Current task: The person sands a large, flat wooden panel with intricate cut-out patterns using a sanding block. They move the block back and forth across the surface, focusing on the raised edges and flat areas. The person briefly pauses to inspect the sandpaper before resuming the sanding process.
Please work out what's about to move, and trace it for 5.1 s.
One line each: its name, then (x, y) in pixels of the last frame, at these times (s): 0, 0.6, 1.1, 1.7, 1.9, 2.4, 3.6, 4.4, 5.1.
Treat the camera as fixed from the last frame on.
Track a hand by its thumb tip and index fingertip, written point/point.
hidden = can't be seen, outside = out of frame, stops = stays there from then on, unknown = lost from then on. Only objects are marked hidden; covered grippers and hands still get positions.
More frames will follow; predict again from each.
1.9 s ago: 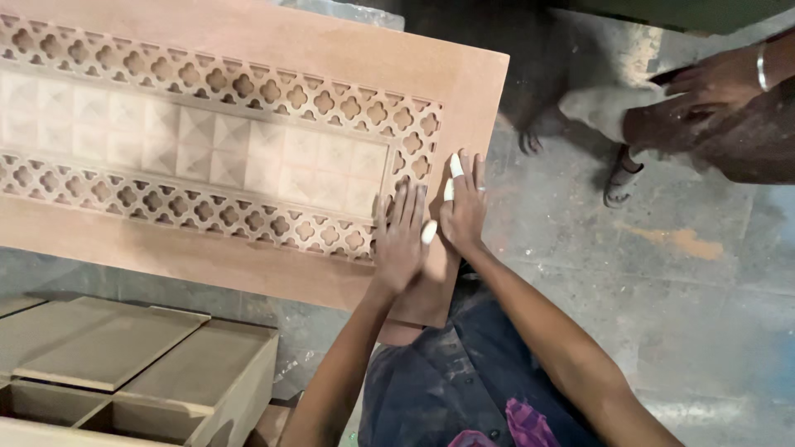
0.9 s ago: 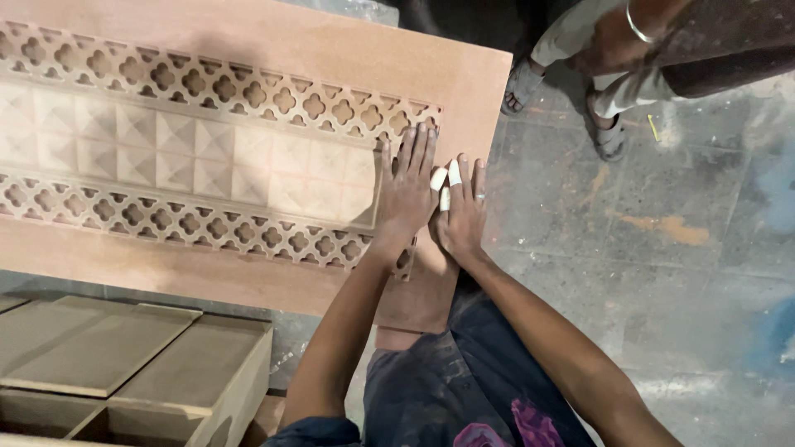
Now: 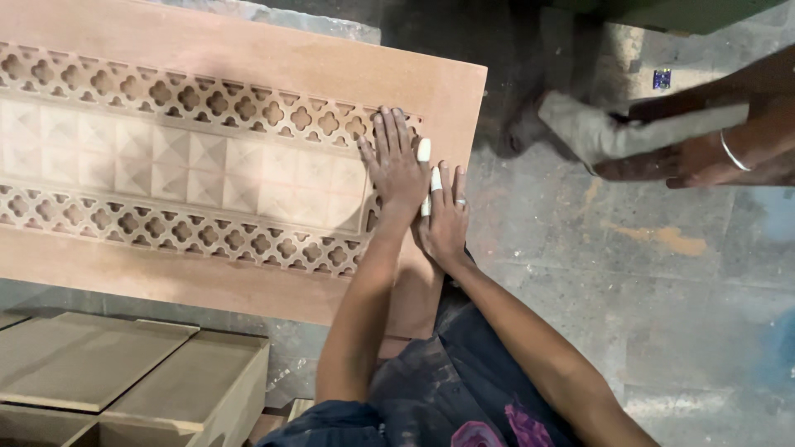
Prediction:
small grey sandpaper pad: (390, 128) (396, 133) (396, 133) (385, 158) (388, 159) (376, 172) (362, 157) (347, 148) (352, 140)
left hand: (423, 148)/(395, 114) (415, 211)/(393, 179) (417, 233)/(398, 203) (412, 230)/(379, 212) (409, 232)/(379, 214) (402, 240)/(370, 217) (397, 232)/(367, 216) (396, 226)/(367, 213) (402, 228)/(371, 206)
right hand: (429, 204)/(439, 170) (430, 193)/(441, 158) (411, 201)/(429, 164) (390, 194)/(380, 157) (390, 197)/(377, 158) (379, 210)/(365, 172) (363, 204)/(352, 161) (356, 196)/(338, 162) (351, 185)/(339, 141)

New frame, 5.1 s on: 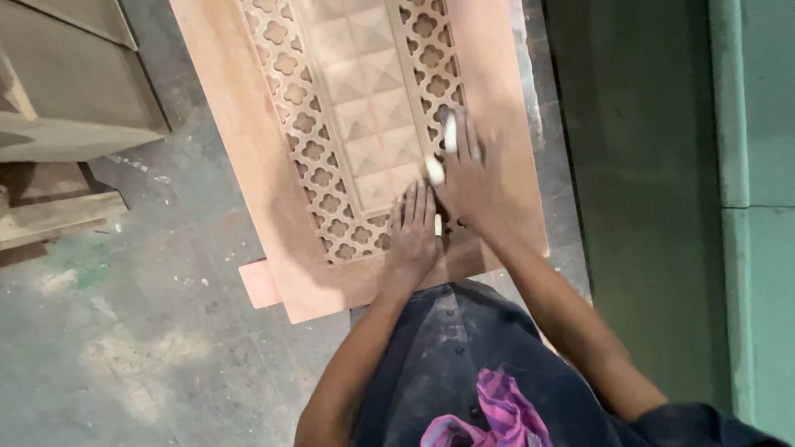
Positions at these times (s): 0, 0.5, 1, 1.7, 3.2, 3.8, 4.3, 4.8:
small grey sandpaper pad: (452, 125) (452, 127) (460, 137) (446, 129) (419, 84) (426, 72) (438, 12) (439, 53)
left hand: (431, 224)/(425, 188) (432, 221)/(425, 186) (436, 213)/(430, 182) (433, 251)/(426, 215) (398, 204)/(386, 162) (401, 193)/(395, 154) (397, 91)/(394, 39) (398, 75)/(393, 22)
right hand: (429, 160)/(450, 120) (432, 169)/(451, 128) (441, 178)/(459, 140) (423, 169)/(444, 123) (392, 133)/(415, 89) (400, 118)/(428, 69) (414, 64)/(439, 13) (421, 103)/(438, 53)

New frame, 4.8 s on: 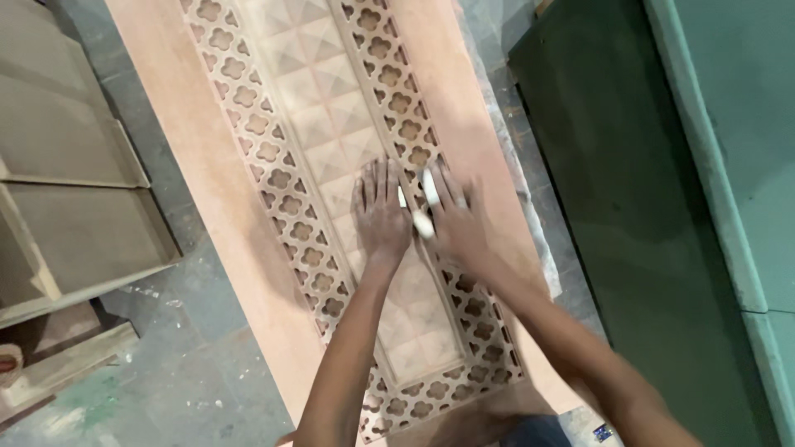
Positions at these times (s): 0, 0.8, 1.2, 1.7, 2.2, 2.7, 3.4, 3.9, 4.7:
small grey sandpaper pad: (432, 180) (420, 214) (407, 171) (407, 160) (435, 215) (512, 295) (470, 349) (429, 349) (417, 327)
left hand: (397, 201)/(388, 160) (374, 179)/(368, 154) (369, 174)/(362, 149) (374, 174)/(365, 145) (381, 174)/(374, 148) (488, 308)/(467, 278) outside/(431, 435) (447, 432)/(421, 399) outside
right hand: (420, 224)/(431, 179) (411, 246)/(417, 205) (396, 206)/(401, 166) (398, 199)/(406, 154) (417, 257)/(437, 213) (505, 332)/(502, 305) (452, 386)/(471, 347) (420, 391)/(426, 353) (405, 368)/(411, 327)

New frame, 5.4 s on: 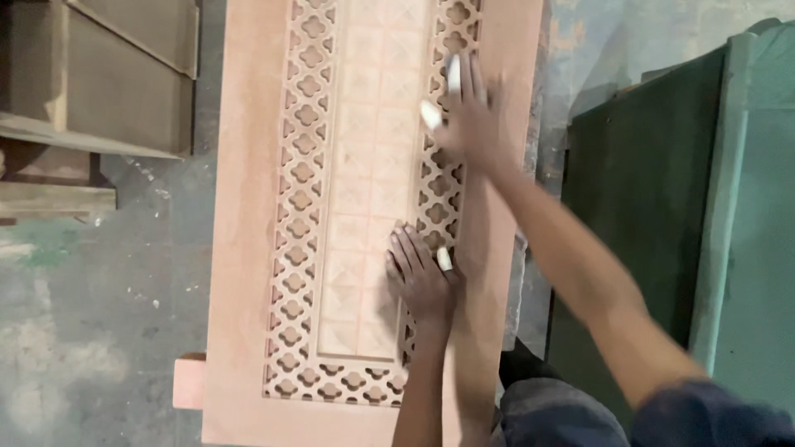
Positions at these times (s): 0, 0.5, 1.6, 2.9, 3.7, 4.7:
small grey sandpaper pad: (460, 70) (460, 114) (443, 77) (471, 54) outside (485, 81)
left hand: (442, 246)/(407, 226) (443, 241)/(414, 217) (457, 234)/(422, 211) (457, 235)/(426, 212) (456, 217)/(432, 184) (482, 175)/(461, 148)
right hand: (431, 117)/(452, 102) (429, 161)/(448, 138) (424, 126)/(444, 79) (445, 118)/(456, 88) (447, 52)/outside (496, 124)/(486, 74)

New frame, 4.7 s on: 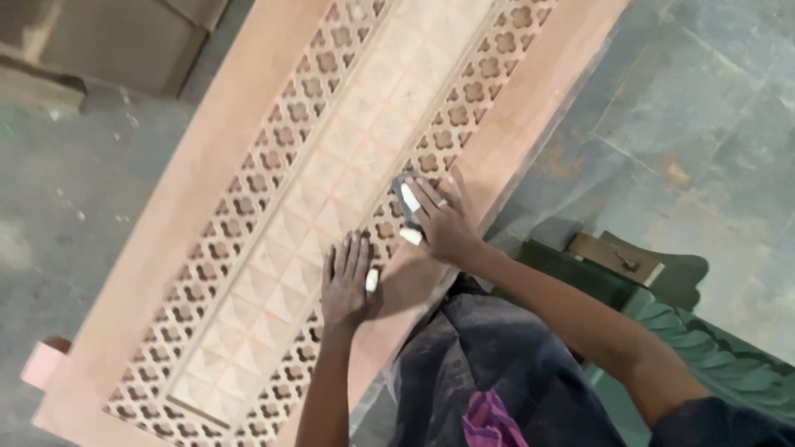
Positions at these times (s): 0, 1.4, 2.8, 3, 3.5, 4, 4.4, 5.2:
small grey sandpaper pad: (407, 192) (430, 171) (398, 162) (383, 193) (427, 120) (457, 104) (455, 96) (431, 154)
left hand: (373, 267)/(365, 238) (445, 205)/(445, 167) (415, 208)/(410, 163) (404, 231)/(397, 190) (444, 160)/(440, 120) (470, 143)/(466, 99) (465, 136)/(463, 93) (446, 183)/(446, 144)
right hand: (403, 229)/(410, 187) (474, 179)/(487, 143) (458, 186)/(479, 157) (455, 188)/(475, 159) (451, 192)/(468, 166) (454, 193)/(469, 167) (461, 204)/(474, 165) (454, 207)/(468, 169)

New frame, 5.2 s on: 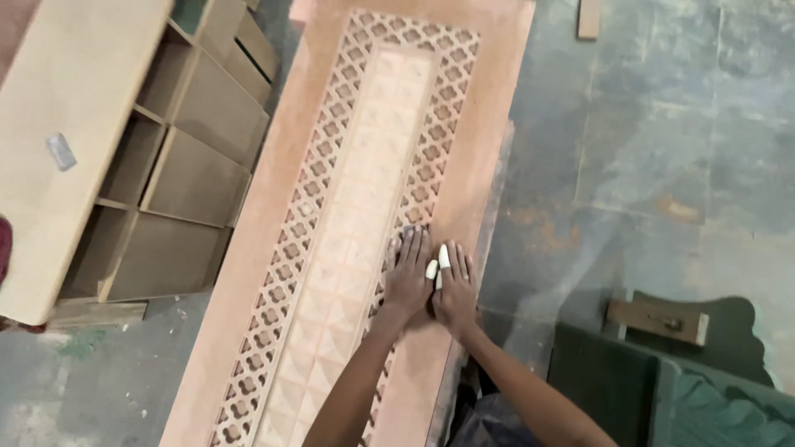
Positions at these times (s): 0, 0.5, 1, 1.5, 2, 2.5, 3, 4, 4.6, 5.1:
small grey sandpaper pad: (415, 240) (408, 227) (412, 201) (414, 203) (418, 198) (419, 184) (430, 167) (404, 166) (396, 185) (409, 177)
left hand: (434, 260)/(425, 229) (429, 248)/(417, 220) (434, 234)/(425, 204) (430, 233)/(426, 200) (436, 224)/(432, 188) (442, 208)/(438, 171) (449, 195)/(444, 161) (426, 193)/(414, 156) (418, 216)/(404, 179) (429, 209)/(417, 176)
right hand: (445, 280)/(447, 245) (456, 238)/(459, 202) (448, 228)/(461, 196) (454, 236)/(460, 198) (449, 234)/(459, 201) (445, 234)/(456, 202) (447, 231)/(459, 203) (445, 238)/(456, 207) (435, 253)/(449, 215) (431, 249)/(445, 222)

